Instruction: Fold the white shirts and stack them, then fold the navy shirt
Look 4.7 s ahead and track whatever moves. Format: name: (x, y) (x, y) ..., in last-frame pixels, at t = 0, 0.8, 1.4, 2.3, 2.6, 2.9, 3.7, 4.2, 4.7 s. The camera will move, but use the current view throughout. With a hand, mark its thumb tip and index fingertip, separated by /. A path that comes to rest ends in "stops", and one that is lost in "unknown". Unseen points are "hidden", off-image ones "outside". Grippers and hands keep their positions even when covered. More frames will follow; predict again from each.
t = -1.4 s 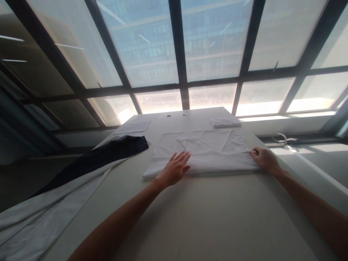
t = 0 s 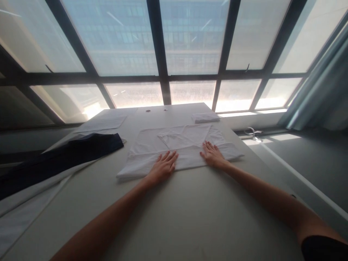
white shirt: (178, 150) (178, 150) (180, 151) (183, 163) (179, 162) stops
left hand: (174, 164)/(178, 155) (137, 167)/(135, 158) (140, 174)/(145, 168) (140, 196)/(134, 204) (182, 169)/(188, 162) (187, 173)/(189, 160) (183, 174)/(184, 159) (141, 175)/(139, 163) (127, 169)/(125, 171)
right hand: (201, 152)/(203, 143) (217, 150)/(219, 143) (211, 154)/(207, 152) (211, 176)/(207, 177) (191, 166)/(185, 156) (188, 166)/(185, 154) (220, 150)/(219, 141) stops

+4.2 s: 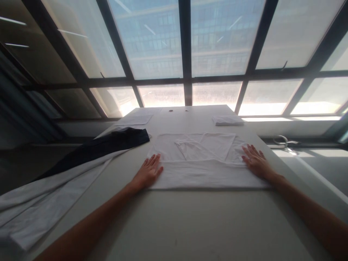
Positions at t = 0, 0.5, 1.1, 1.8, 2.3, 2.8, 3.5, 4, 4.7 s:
left hand: (162, 168)/(160, 156) (151, 159)/(149, 161) (153, 153)/(154, 147) (164, 135)/(163, 134) (161, 133)/(161, 131) (152, 130)/(152, 131) (147, 167)/(152, 167) (139, 165)/(150, 166) (209, 159)/(210, 151)
right hand: (244, 157)/(242, 146) (244, 156)/(242, 148) (244, 150)/(241, 144) (229, 136)/(228, 133) (230, 131)/(232, 133) (242, 133)/(241, 134) (248, 158)/(242, 156) (251, 159)/(245, 159) (223, 147)/(224, 140)

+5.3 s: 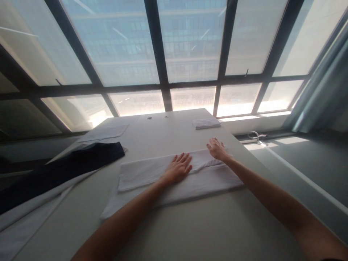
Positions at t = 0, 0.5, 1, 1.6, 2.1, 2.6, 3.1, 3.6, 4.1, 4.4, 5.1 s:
white shirt: (175, 178) (175, 178) (175, 178) (175, 178) (175, 178) (175, 178) (175, 178) (175, 178) (178, 179) (178, 179) (167, 184)
left hand: (192, 167)/(192, 157) (144, 166)/(144, 158) (131, 161)/(134, 158) (162, 176)/(166, 166) (162, 176)/(165, 165) (170, 185)/(177, 174) (176, 177)/(179, 164) (210, 172)/(205, 159) (210, 174)/(206, 161) (209, 174)/(206, 161) (201, 157)/(203, 152)
right hand: (208, 145)/(210, 140) (201, 155)/(202, 149) (205, 153)/(202, 148) (186, 173)/(183, 163) (207, 154)/(208, 147) (207, 153)/(207, 147) (192, 166)/(189, 159) (235, 152)/(235, 152) (228, 154)/(229, 158) (228, 155)/(226, 155) (206, 150)/(209, 152)

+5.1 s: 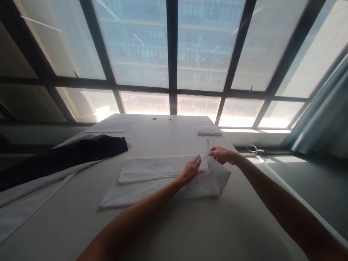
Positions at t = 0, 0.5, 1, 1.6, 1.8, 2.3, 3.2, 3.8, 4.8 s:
left hand: (201, 160)/(203, 157) (195, 161)/(198, 164) (188, 159)/(189, 155) (188, 162)/(188, 156) (189, 161)/(190, 154) (191, 166)/(191, 159) (186, 163)/(186, 156) (181, 158)/(184, 153) (189, 162)/(189, 157)
right hand: (207, 154)/(209, 157) (203, 166)/(200, 163) (193, 195)/(190, 173) (192, 216)/(183, 191) (193, 223)/(180, 206) (200, 182)/(197, 170) (197, 154)/(198, 150) (185, 172)/(186, 160) (193, 165)/(191, 158)

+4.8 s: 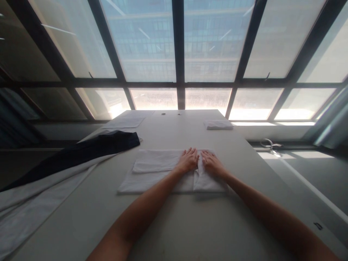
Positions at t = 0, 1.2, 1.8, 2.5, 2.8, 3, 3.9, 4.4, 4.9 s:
left hand: (198, 156)/(198, 151) (216, 184)/(227, 172) (215, 199)/(222, 188) (215, 200)/(223, 190) (216, 199)/(223, 189) (216, 199)/(222, 187) (164, 160)/(163, 152) (140, 161)/(140, 158) unknown
right hand: (203, 159)/(200, 153) (206, 158)/(201, 147) (209, 149)/(208, 143) (225, 180)/(212, 165) (202, 162)/(200, 154) (196, 161)/(195, 154) (198, 163)/(195, 156) stops

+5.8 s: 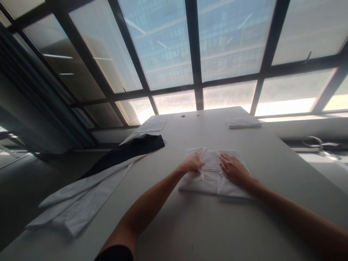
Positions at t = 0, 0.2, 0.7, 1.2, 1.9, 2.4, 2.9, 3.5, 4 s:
left hand: (202, 163)/(202, 158) (205, 166)/(203, 160) (208, 161)/(205, 162) (211, 168)/(212, 158) (193, 151)/(194, 146) (193, 173)/(192, 161) (199, 175)/(201, 164) (215, 163)/(212, 154) (216, 165)/(213, 156)
right hand: (221, 164)/(218, 156) (220, 164)/(218, 156) (220, 164)/(218, 156) (217, 167)/(212, 157) (211, 190)/(201, 181) (210, 189)/(200, 181) (210, 189)/(201, 182) (221, 165)/(216, 158) (243, 156)/(245, 160)

